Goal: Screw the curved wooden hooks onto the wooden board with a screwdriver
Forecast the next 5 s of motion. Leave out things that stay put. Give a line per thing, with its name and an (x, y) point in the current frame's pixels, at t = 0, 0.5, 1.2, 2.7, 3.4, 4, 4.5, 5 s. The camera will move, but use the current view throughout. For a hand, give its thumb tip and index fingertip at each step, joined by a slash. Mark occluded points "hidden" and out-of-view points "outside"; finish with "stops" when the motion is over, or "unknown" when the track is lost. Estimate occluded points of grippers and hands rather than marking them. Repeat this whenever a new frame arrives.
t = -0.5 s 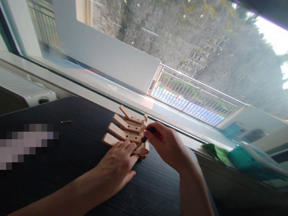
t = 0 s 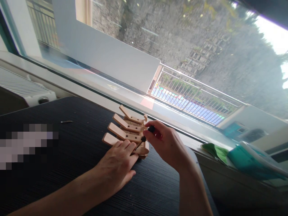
right hand: (146, 132)/(145, 131) (146, 131)/(148, 136) (151, 130)/(152, 136) (151, 131)/(153, 135) (151, 130)/(153, 134) (155, 132)/(155, 132) (156, 132)/(154, 130) (154, 132)/(153, 129)

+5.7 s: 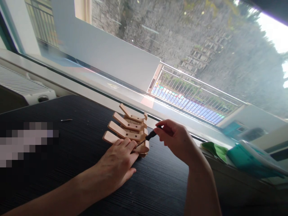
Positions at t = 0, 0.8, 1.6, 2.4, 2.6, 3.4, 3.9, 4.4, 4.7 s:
left hand: (135, 167)/(142, 155) (136, 167)/(142, 155) (135, 168)/(143, 154) (135, 171)/(139, 157) (134, 173)/(136, 161) (134, 175)/(138, 160) (134, 178)/(137, 161) (136, 174)/(139, 162) (138, 181)/(140, 163)
right hand: (156, 130)/(155, 129) (156, 130)/(154, 129) (153, 131)/(152, 130) (152, 143)/(148, 144) (149, 139)/(146, 142) (152, 138)/(144, 139) (151, 139)/(146, 138) (148, 139)/(147, 141) (153, 141)/(147, 139)

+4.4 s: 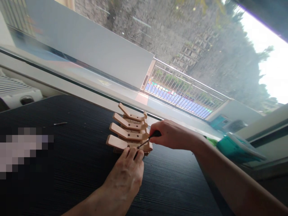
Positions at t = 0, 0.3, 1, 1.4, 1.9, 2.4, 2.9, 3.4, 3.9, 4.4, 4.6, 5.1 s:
left hand: (142, 174)/(143, 161) (145, 180)/(144, 162) (145, 178)/(144, 162) (145, 180)/(144, 163) (146, 178)/(144, 162) (146, 177)/(145, 162) (144, 177)/(140, 165) (143, 179)/(138, 169) unknown
right hand: (153, 139)/(152, 141) (158, 140)/(151, 139) (155, 141)/(151, 137) (155, 136)/(151, 137) (158, 137)/(152, 135) (152, 137)/(152, 137) (152, 138)/(149, 138) (151, 138)/(148, 138) (150, 138)/(146, 139) (147, 140)/(147, 139) (147, 141)/(149, 144) (152, 142)/(153, 148)

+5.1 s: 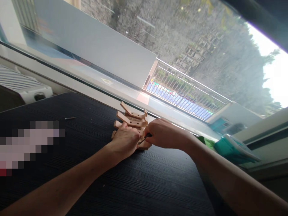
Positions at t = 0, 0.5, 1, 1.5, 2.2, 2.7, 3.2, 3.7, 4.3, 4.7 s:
black-handled screwdriver: (146, 137) (148, 133) (149, 132) (148, 132) (147, 132) (147, 130) (147, 131) stops
left hand: (139, 143)/(134, 145) (135, 151)/(138, 146) (138, 163)/(140, 152) (137, 159)/(140, 146) (137, 153)/(139, 144) (137, 157)/(141, 146) (142, 159)/(142, 145) stops
right hand: (152, 137)/(152, 142) (150, 134)/(147, 136) (150, 134)/(149, 133) (151, 134)/(147, 134) (151, 133)/(147, 134) (146, 133)/(149, 132) (151, 132)/(146, 133) (153, 132)/(147, 131) (152, 133)/(147, 127) (149, 132)/(149, 134)

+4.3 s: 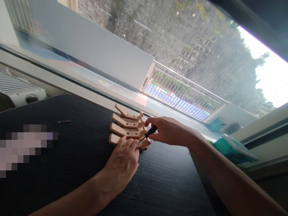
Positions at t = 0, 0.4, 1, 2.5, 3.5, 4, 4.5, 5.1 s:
right hand: (150, 136)/(145, 129) (147, 135)/(147, 137) (148, 132)/(146, 133) (147, 131)/(146, 132) stops

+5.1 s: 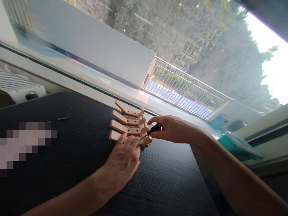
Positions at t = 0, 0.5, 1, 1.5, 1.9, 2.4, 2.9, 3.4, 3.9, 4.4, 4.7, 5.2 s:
right hand: (152, 133)/(147, 127) (148, 130)/(149, 132) (153, 131)/(149, 131) (149, 130)/(151, 131) (153, 132)/(150, 134) (150, 132)/(151, 134) (151, 132)/(150, 133) (153, 135)/(149, 131) (149, 133)/(148, 134) (151, 134)/(149, 135) (149, 133)/(146, 136) (153, 134)/(147, 134)

